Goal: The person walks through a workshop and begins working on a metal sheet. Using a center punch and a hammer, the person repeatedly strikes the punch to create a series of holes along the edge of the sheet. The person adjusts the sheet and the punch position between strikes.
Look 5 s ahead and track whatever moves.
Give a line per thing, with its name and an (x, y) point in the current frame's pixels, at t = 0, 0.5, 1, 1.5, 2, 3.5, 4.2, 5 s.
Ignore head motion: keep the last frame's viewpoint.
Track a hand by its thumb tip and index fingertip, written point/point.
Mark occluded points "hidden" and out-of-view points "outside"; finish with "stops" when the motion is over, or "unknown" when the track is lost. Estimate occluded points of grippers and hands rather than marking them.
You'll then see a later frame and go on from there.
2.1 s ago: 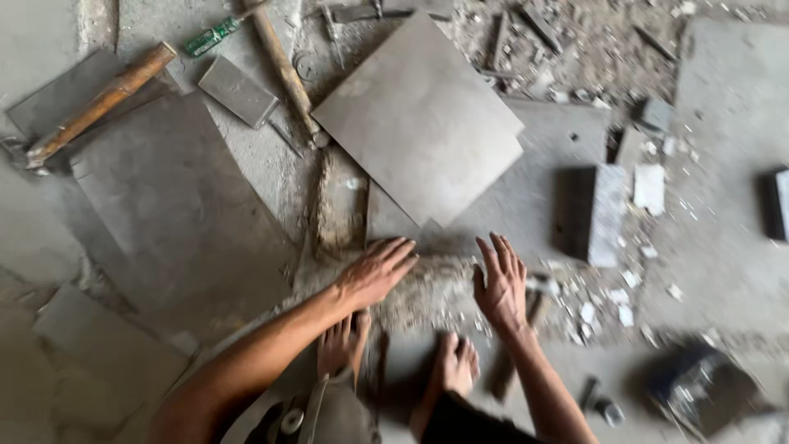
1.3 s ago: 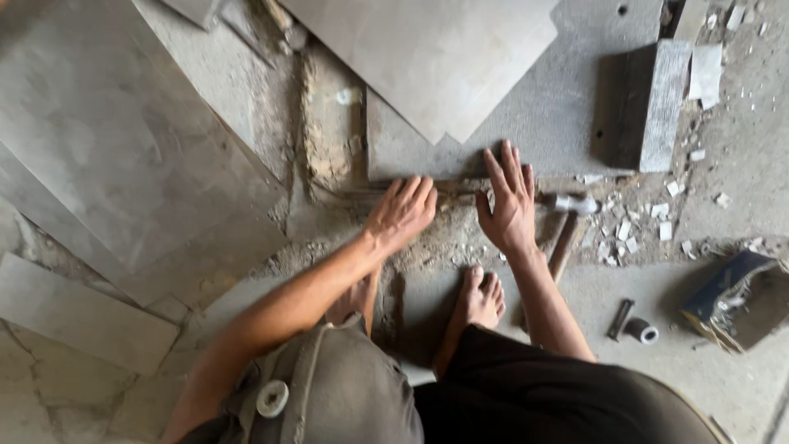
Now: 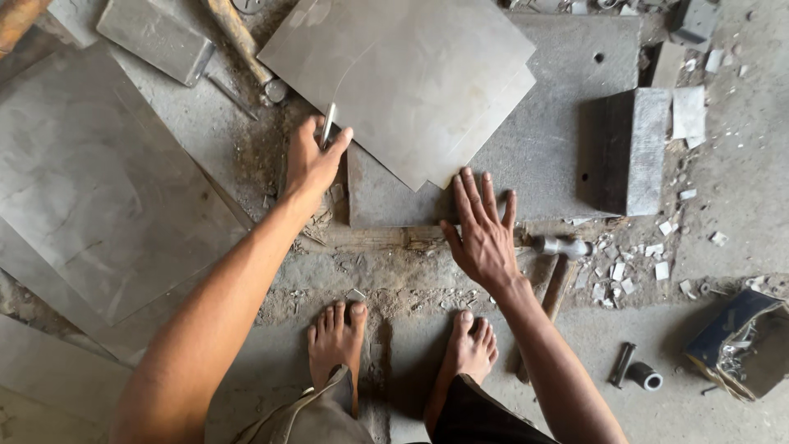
steel center punch: (327, 128) (318, 116) (322, 122) (322, 124) (325, 125) (354, 155) (450, 171) (455, 177)
wooden-handled ball-peen hammer: (554, 290) (554, 290) (554, 290) (554, 290) (554, 290) (548, 298) (535, 295) (535, 295)
left hand: (349, 129)/(333, 128) (345, 115)/(336, 124) (350, 127)/(340, 134) (348, 127)/(340, 134) (349, 128)/(340, 137) (348, 150)/(323, 129) (440, 176)/(449, 171) (443, 176)/(450, 170)
right hand: (445, 218)/(464, 171) (444, 196)/(462, 151) (445, 203)/(459, 159) (444, 205)/(458, 160) (443, 204)/(457, 159) (549, 305)/(534, 279) (532, 308)/(548, 299) (474, 281)/(479, 262)

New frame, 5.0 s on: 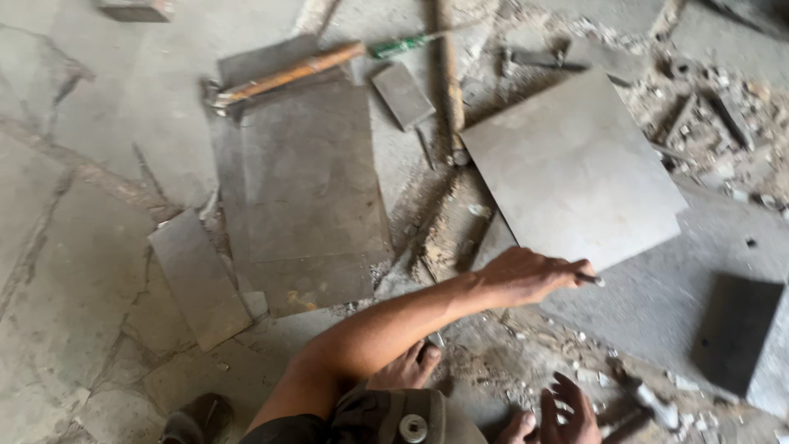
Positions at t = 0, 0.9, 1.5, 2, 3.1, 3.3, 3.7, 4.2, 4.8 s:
steel center punch: (584, 277) (563, 260) (568, 267) (570, 265) (568, 271) (571, 274) (565, 271) (567, 260) (560, 239)
wooden-handled ball-peen hammer: (631, 423) (631, 423) (631, 423) (631, 423) (656, 354) outside outside (658, 353) (632, 409)
left hand: (573, 273)/(578, 272) (560, 259)/(563, 264) (557, 262)/(560, 267) (547, 260)/(561, 269) (557, 272)/(569, 273) (558, 272)/(567, 273) (551, 273)/(560, 275) (559, 254)/(557, 260) (537, 245)/(559, 249)
right hand: (544, 388)/(555, 373) (579, 419)/(586, 408) (585, 426)/(594, 415) (584, 425)/(594, 414) (670, 443)/(703, 390) outside outside/(770, 426) (662, 428)/(705, 381) outside/(667, 443)

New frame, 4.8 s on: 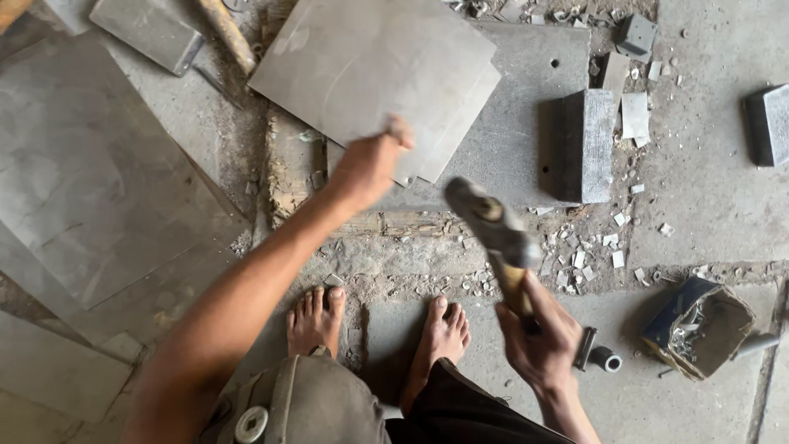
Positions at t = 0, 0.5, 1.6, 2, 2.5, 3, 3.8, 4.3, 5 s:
notched square metal sheet: (376, 79) (376, 79) (376, 79) (391, 73) (381, 81) (375, 87) stops
steel center punch: (397, 136) (376, 136) (283, 137) (287, 109) (277, 119) (275, 133) (335, 141) (380, 146) (416, 168)
wooden-handled ball-peen hammer: (505, 259) (480, 260) (470, 252) (470, 254) (467, 255) (467, 256) (465, 256) (483, 256) (644, 272)
left hand: (378, 152)/(401, 146) (380, 133)/(383, 140) (299, 142)/(299, 143) (310, 102)/(301, 114) (308, 122)/(299, 134) (303, 130)/(296, 142) (338, 136)/(327, 124) (385, 147)/(390, 145) (407, 168)/(415, 163)
right hand: (503, 308)/(527, 278) (472, 280)/(481, 260) (465, 290)/(486, 259) (464, 294)/(485, 263) (462, 295)/(484, 262) (460, 294)/(480, 264) (462, 291)/(479, 263) (491, 310)/(505, 272) (549, 323)/(554, 296)

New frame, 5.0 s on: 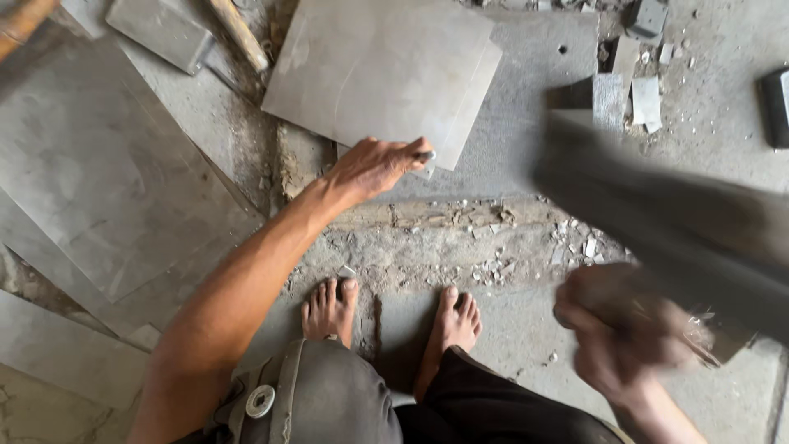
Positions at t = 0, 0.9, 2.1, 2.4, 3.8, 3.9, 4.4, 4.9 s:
steel center punch: (424, 157) (399, 118) (323, 148) (293, 147) (406, 131) (437, 147) (424, 153) (412, 193)
wooden-handled ball-peen hammer: (653, 247) (515, 229) (483, 232) (493, 251) (605, 255) (714, 316) (669, 252) (515, 219)
left hand: (415, 157)/(423, 151) (399, 119)/(404, 123) (343, 146)/(336, 137) (319, 139)/(319, 152) (397, 136)/(403, 132) (416, 146)/(422, 140) (414, 152)/(424, 148) (406, 164)/(422, 163)
right hand: (559, 302)/(565, 274) (510, 275)/(538, 242) (479, 274)/(496, 242) (486, 292)/(507, 262) (579, 329)/(561, 305) (577, 312)/(592, 288) (559, 275)/(563, 253) (516, 275)/(538, 232)

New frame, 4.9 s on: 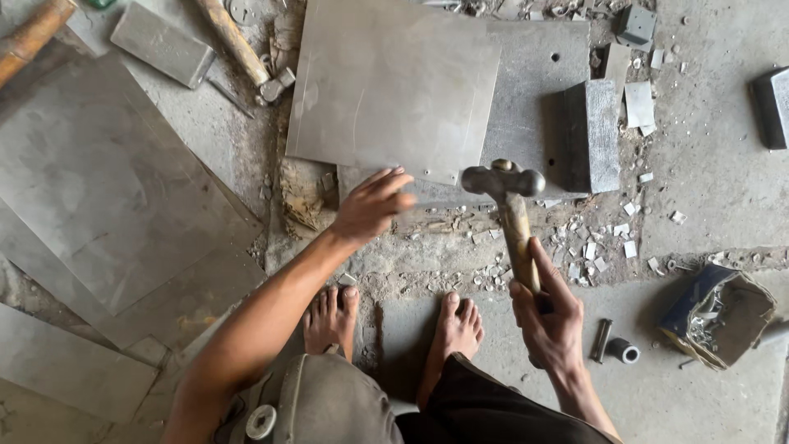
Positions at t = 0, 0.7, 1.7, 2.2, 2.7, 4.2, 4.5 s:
notched square metal sheet: (393, 86) (393, 86) (393, 86) (406, 93) stops
steel center punch: (413, 203) (390, 138) (316, 197) (304, 174) (293, 171) hidden (390, 148)
wooden-handled ball-peen hammer: (515, 228) (463, 212) (477, 256) (481, 260) (482, 261) (476, 204) (491, 231)
left hand: (406, 176)/(422, 175) (399, 139)/(400, 137) (337, 193)/(331, 188) (329, 168)/(325, 182) (311, 164)/(316, 177) (403, 167)/(429, 154) (398, 148)/(408, 142)
right hand: (518, 283)/(538, 241) (473, 262)/(484, 230) (473, 299)/(487, 268) (479, 303)/(495, 272) (479, 301)/(495, 269) (514, 283)/(520, 238) (505, 295)/(520, 245)

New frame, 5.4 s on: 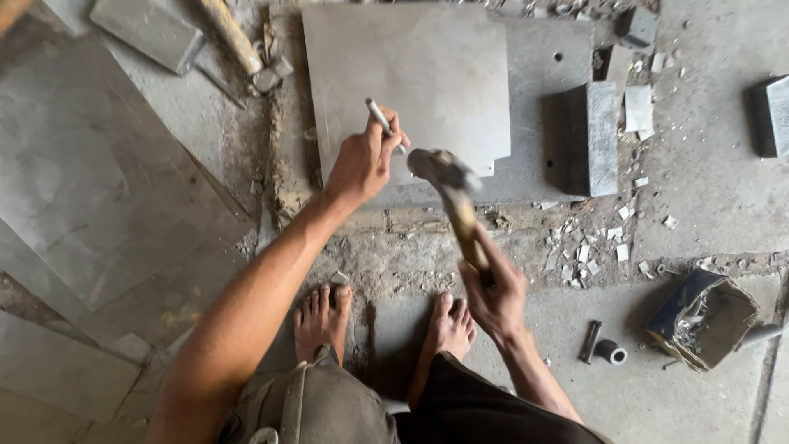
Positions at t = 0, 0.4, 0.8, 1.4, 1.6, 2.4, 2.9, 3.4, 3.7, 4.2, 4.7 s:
notched square metal sheet: (408, 94) (408, 94) (408, 94) (408, 94) (408, 94) (345, 52) (340, 69) stops
steel center punch: (387, 126) (387, 127) (384, 127) (390, 127) (342, 102) (304, 128) (301, 146) (334, 142) (354, 135) (419, 160) (384, 139)
wooden-handled ball-peen hammer: (459, 210) (447, 214) (449, 212) (469, 204) (476, 210) (490, 244) (490, 246) (491, 246) (503, 249) (517, 204) (499, 207)
left hand: (393, 132)/(395, 127) (392, 130)/(392, 121) (395, 133)/(396, 127) (396, 129)/(398, 120) (356, 121)/(354, 108) (324, 125)/(315, 135) (315, 142)/(316, 153) (335, 133)/(311, 117) (368, 132)/(365, 127) (412, 166)/(422, 162) (401, 148)/(408, 148)
right hand: (466, 259)/(479, 225) (458, 257)/(469, 221) (455, 253)/(466, 216) (473, 245)/(487, 208) (483, 257)/(497, 221) (484, 286)/(506, 254) (484, 285)/(505, 256) (485, 286)/(508, 253) (508, 296)/(524, 256) (536, 284)/(548, 229) (510, 283)/(532, 232)

